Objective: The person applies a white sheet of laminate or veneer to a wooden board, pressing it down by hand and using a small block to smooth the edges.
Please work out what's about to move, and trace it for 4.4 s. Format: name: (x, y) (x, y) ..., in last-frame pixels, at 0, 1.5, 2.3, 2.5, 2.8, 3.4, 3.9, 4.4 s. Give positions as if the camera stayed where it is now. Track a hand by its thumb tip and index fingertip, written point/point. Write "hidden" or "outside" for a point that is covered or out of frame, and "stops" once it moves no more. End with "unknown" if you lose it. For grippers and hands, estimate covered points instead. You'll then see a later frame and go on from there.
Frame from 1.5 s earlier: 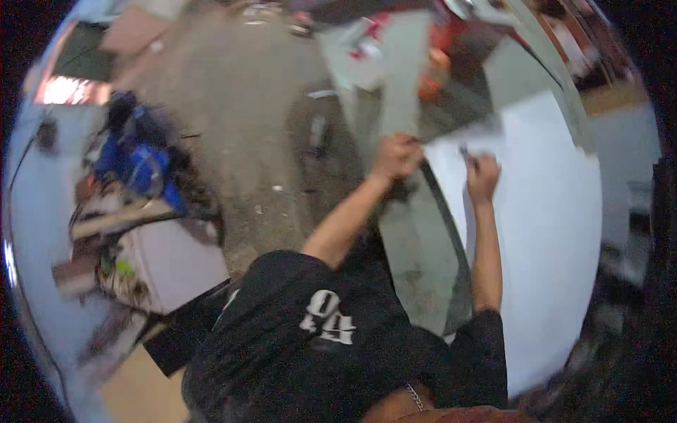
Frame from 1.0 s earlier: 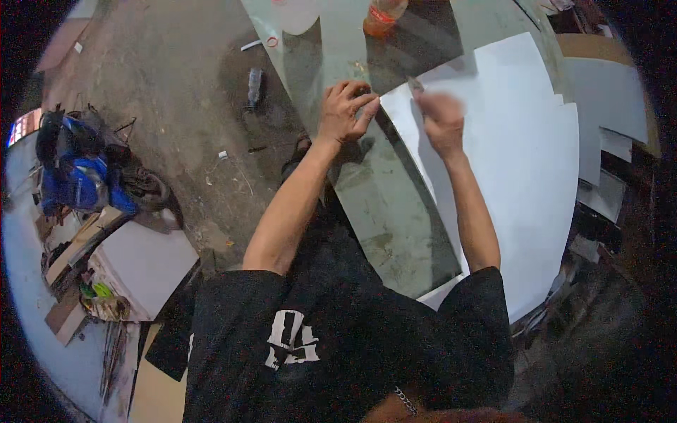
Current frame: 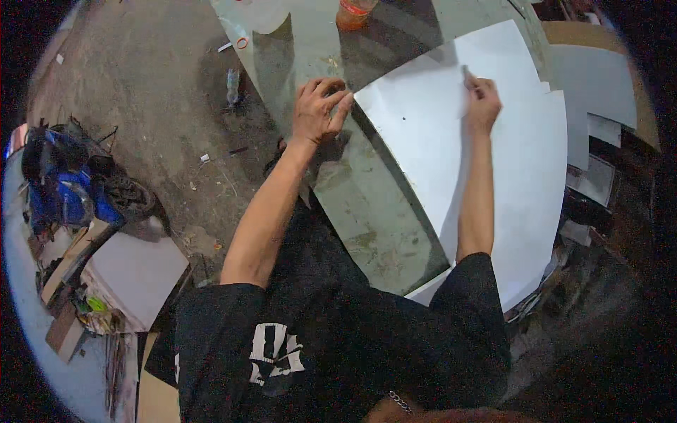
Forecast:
small grey cloth pad: (467, 76) (384, 91) (372, 93) (415, 100) (400, 91) (389, 97) (402, 136) (405, 100)
right hand: (467, 85)/(464, 78) (391, 104)/(384, 97) (377, 98)/(378, 94) (414, 95)/(418, 91) (403, 90)/(402, 85) (388, 93)/(391, 89) (404, 121)/(408, 118) (406, 89)/(413, 85)

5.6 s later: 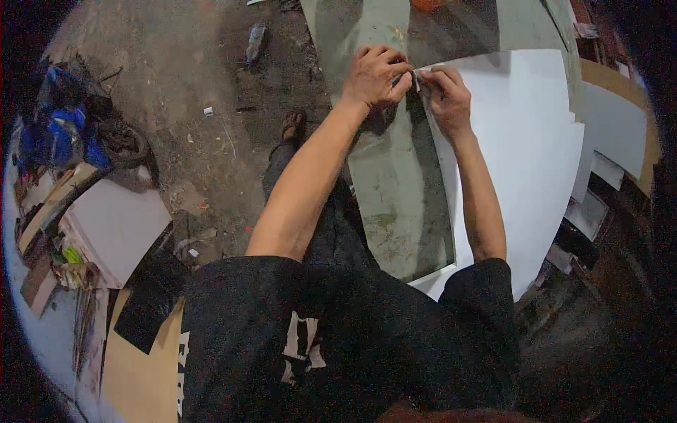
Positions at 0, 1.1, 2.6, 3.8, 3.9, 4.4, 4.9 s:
small grey cloth pad: (421, 77) (420, 93) (422, 92) (426, 103) (425, 97) (424, 104) (439, 111)
right hand: (427, 87)/(426, 77) (427, 100)/(424, 89) (428, 100)/(426, 93) (430, 105)/(431, 101) (427, 100)/(429, 97) (425, 105)/(427, 103) (442, 110)/(442, 106)

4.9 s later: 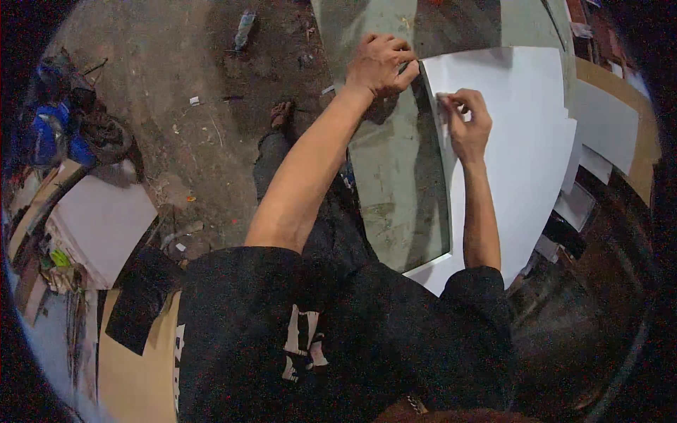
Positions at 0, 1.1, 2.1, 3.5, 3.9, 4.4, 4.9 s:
small grey cloth pad: (443, 103) (430, 86) (429, 65) (437, 79) (433, 79) (433, 72) (434, 70)
right hand: (446, 102)/(447, 98) (435, 88)/(442, 86) (439, 75)/(440, 71) (440, 83)/(440, 78) (433, 78)/(440, 79) (436, 82)/(437, 71) (438, 71)/(442, 69)

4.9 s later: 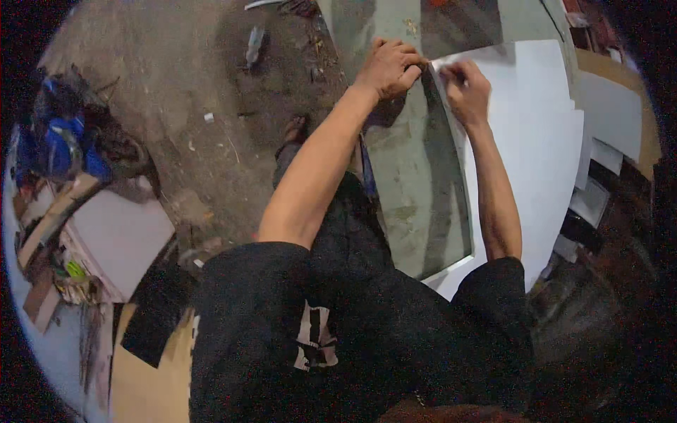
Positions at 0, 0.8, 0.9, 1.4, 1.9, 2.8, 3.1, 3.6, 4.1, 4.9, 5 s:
small grey cloth pad: (443, 72) (455, 137) (456, 117) (477, 169) (441, 173) (462, 160) (451, 136) (449, 133) (453, 153) (459, 157) (451, 129)
left hand: (417, 71)/(425, 64) (415, 69)/(428, 65) (416, 71)/(429, 67) (411, 73)/(423, 70) (422, 66)/(413, 56) (424, 63)/(410, 45) stops
right hand: (447, 73)/(451, 70) (455, 134)/(459, 132) (456, 115)/(461, 114) (478, 165)/(481, 162) (450, 171)/(450, 167) (463, 157)/(465, 156) (453, 136)/(453, 132) (451, 133)/(455, 133) (456, 153)/(457, 149) (458, 154)/(463, 153) (454, 131)/(459, 131)

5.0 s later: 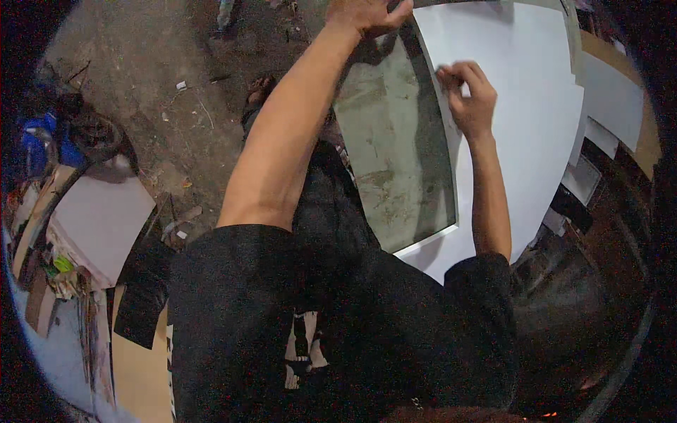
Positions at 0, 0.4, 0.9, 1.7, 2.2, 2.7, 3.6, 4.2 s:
small grey cloth pad: (442, 74) (435, 71) (438, 72) (436, 75) (436, 63) (451, 112) (436, 128) hidden
right hand: (445, 76)/(451, 76) (441, 73)/(444, 70) (439, 72)/(446, 70) (443, 78)/(445, 73) (440, 63)/(441, 59) (458, 114)/(458, 108) (447, 127)/(450, 127) (457, 155)/(459, 155)

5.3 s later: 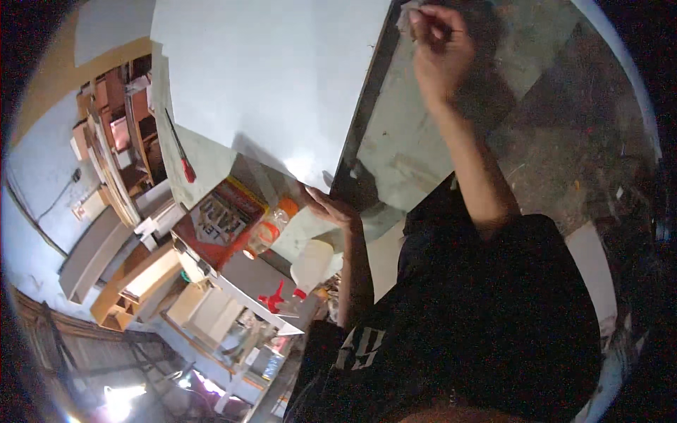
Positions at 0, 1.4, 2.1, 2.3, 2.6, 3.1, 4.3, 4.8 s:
small grey cloth pad: (407, 18) (371, 81) (386, 54) (380, 77) (374, 90) (385, 48) (386, 60) outside
left hand: (314, 183)/(296, 184) (321, 186)/(308, 175) stops
right hand: (407, 21)/(416, 14) (371, 78)/(378, 80) (386, 49)/(395, 56) (378, 59)/(387, 68) (374, 65)/(382, 73) (383, 38)/(390, 47) (388, 30)/(394, 37) outside

